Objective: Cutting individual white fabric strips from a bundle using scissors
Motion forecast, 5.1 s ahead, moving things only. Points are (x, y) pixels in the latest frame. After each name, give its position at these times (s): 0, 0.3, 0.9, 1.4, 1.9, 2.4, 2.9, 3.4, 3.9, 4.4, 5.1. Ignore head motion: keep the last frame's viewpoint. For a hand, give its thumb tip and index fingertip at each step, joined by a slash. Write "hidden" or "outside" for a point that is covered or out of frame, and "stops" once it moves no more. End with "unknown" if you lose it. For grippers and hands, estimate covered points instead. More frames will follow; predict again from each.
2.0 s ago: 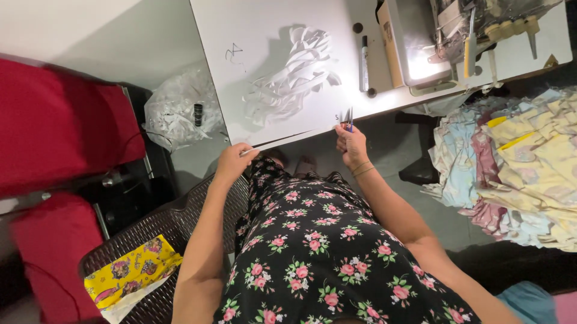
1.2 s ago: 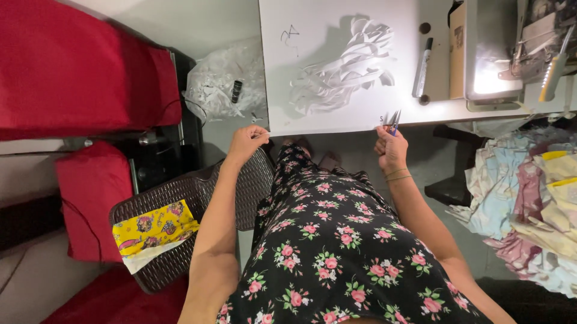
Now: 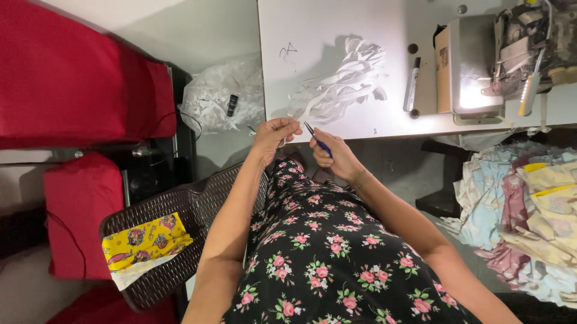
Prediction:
blue-handled thread snips: (318, 140) (314, 140) (322, 131) (394, 136) (389, 138) (394, 131) (334, 138) (325, 136) (332, 138) (390, 140) (388, 138)
long white fabric strip: (305, 114) (303, 117) (301, 138) (328, 142) (322, 142) (325, 139) (315, 115) (313, 119) (311, 138) (328, 145) (321, 145)
left hand: (298, 124)/(297, 122) (298, 127)/(297, 125) (307, 133)/(305, 129) (282, 146)/(278, 144) (271, 146)/(269, 144) (271, 145)/(270, 143) (309, 119)/(306, 117) (312, 124)/(308, 121) (316, 133)/(313, 128) (288, 151)/(284, 148) (271, 150)/(271, 147)
right hand: (316, 128)/(311, 144) (307, 128)/(305, 142) (312, 135)/(314, 137) (376, 138)/(380, 139) (373, 139)/(378, 141) (378, 132)/(383, 135) (335, 131)/(328, 138) (322, 125)/(319, 143) (321, 135)/(322, 139) (374, 141)/(377, 143) (374, 140)/(377, 142)

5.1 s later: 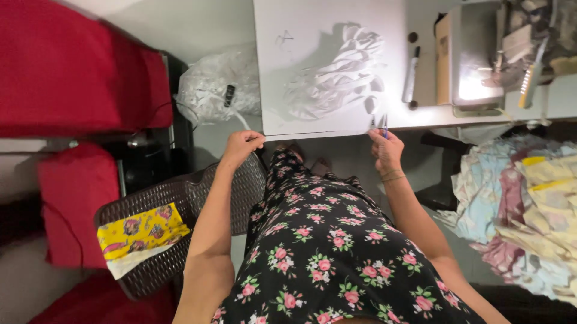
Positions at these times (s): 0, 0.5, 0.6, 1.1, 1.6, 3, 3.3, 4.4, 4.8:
blue-handled thread snips: (384, 129) (388, 124) (402, 108) (318, 131) (309, 128) (389, 129) (389, 126) (387, 126) (427, 76)
long white fabric strip: (316, 135) (316, 134) (323, 119) (303, 103) (304, 110) (337, 136) (326, 134) (318, 132) (343, 81)
left hand: (265, 140)/(264, 138) (261, 139)/(263, 137) (263, 132)/(264, 129) (294, 115)/(293, 112) (299, 118)/(296, 116) (304, 154)/(304, 152) (278, 140)/(276, 138) (263, 136)/(263, 134) (281, 118)/(280, 114)
right hand: (369, 130)/(373, 133) (374, 126)/(377, 128) (387, 108)/(390, 112) (318, 120)/(313, 137) (305, 117)/(304, 135) (375, 130)/(377, 132) (374, 130)/(377, 132) (371, 129)/(375, 131) (409, 68)/(409, 76)

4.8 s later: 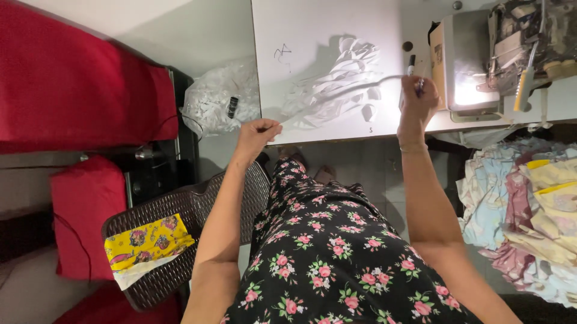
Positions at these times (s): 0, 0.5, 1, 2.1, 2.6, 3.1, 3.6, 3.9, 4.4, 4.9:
blue-handled thread snips: (419, 86) (318, 143) (307, 138) (384, 138) (382, 137) (382, 136) (384, 133) (402, 89) (310, 143) (305, 141)
long white fabric strip: (338, 94) (305, 114) (301, 115) (321, 147) (318, 147) (314, 145) (314, 144) (334, 100) (298, 120) (293, 129)
left hand: (280, 130)/(279, 126) (297, 126)/(294, 122) (295, 129)/(291, 124) (282, 159)/(279, 157) (271, 157)/(270, 156) (263, 151)/(261, 148) (260, 148)/(262, 144) (284, 128)/(285, 124) (292, 129)/(290, 127) (294, 130)/(291, 126)
right hand: (401, 79)/(402, 87) (312, 131)/(309, 145) (300, 130)/(300, 142) (371, 139)/(371, 141) (368, 138)/(369, 141) (367, 138)/(370, 140) (369, 134)/(372, 137) (389, 81)/(389, 88) (304, 132)/(301, 147) (300, 132)/(301, 147)

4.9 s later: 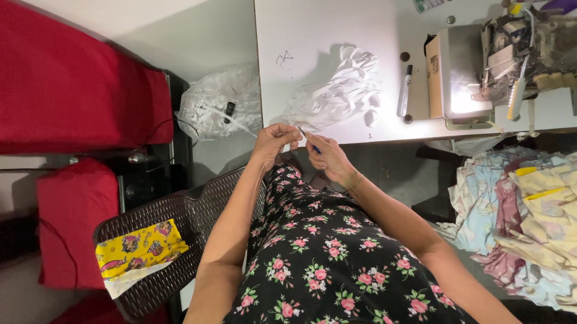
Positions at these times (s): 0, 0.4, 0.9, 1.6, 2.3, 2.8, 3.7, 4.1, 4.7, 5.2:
blue-handled thread snips: (312, 143) (332, 138) (391, 145) (385, 140) (384, 139) (384, 139) (322, 147) (316, 145) (350, 155) (516, 153)
long white fabric strip: (298, 131) (310, 150) (346, 158) (324, 146) (317, 146) (318, 147) (310, 126) (305, 140) (330, 159) (413, 171)
left hand: (299, 132)/(295, 129) (314, 146)/(311, 143) (326, 187)/(327, 186) (277, 154)/(275, 152) (268, 152)/(267, 150) (266, 151)/(265, 150) (305, 134)/(302, 132) (305, 136)/(301, 133) (335, 157)/(332, 150) (320, 190)/(324, 186)
right hand: (307, 134)/(307, 149) (319, 149)/(323, 145) (374, 148)/(377, 149) (370, 142)/(374, 145) (367, 142)/(372, 144) (369, 142)/(373, 143) (317, 136)/(313, 150) (309, 137)/(310, 149) (334, 162)/(337, 156) (506, 148)/(503, 162)

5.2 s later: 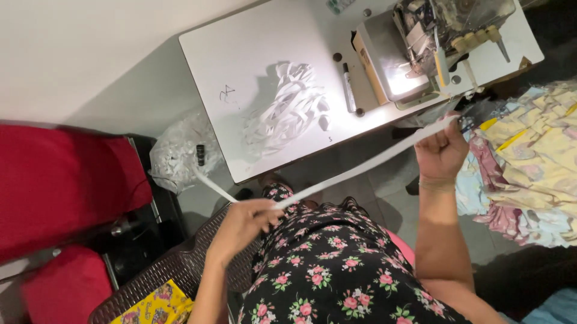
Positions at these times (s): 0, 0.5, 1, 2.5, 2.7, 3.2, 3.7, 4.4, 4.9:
blue-handled thread snips: (448, 121) (343, 143) (344, 141) (341, 89) (285, 151) (268, 169) (274, 161) (342, 147) (338, 143)
long white fabric strip: (361, 168) (285, 169) (286, 165) (277, 114) (251, 143) (256, 151) (260, 174) (301, 169) (287, 167)
left hand: (278, 214)/(282, 208) (235, 191)/(236, 191) (237, 184)/(238, 184) (240, 159)/(239, 157) (245, 156)/(245, 154) (253, 160)/(250, 157) (263, 165)/(260, 161) (295, 210)/(297, 208) (251, 187)/(250, 187)
right hand: (439, 120)/(441, 134) (332, 149)/(334, 150) (332, 145)/(335, 147) (338, 84)/(338, 99) (286, 146)/(283, 157) (257, 161)/(262, 174) (260, 173)/(263, 168) (327, 152)/(331, 152) (325, 147)/(329, 149)

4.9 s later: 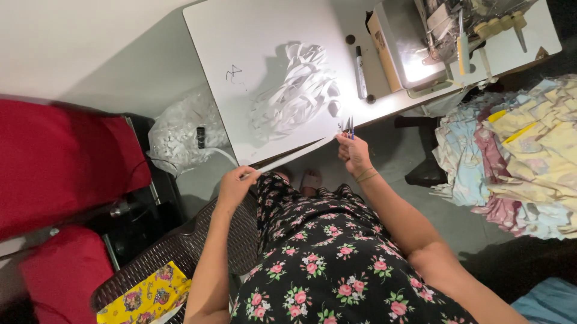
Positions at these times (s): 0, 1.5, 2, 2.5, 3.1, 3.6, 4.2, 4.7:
blue-handled thread snips: (350, 131) (355, 100) (285, 156) (281, 155) (289, 141) (316, 102) (279, 154) (274, 159)
long white fabric strip: (298, 154) (292, 125) (267, 134) (264, 145) (279, 138) (275, 107) (265, 124) (266, 135)
left hand: (261, 174)/(259, 173) (246, 155)/(245, 151) (262, 142)/(259, 138) (261, 144)/(256, 140) (272, 140)/(267, 132) (256, 131)/(250, 127) (257, 142)/(252, 138) (260, 149)/(253, 145)
right hand: (336, 135)/(341, 137) (339, 102)/(342, 105) (277, 145)/(277, 159) (272, 150)/(275, 158) (275, 142)/(282, 128) (306, 113)/(319, 89) (271, 145)/(274, 162) (263, 152)/(269, 167)

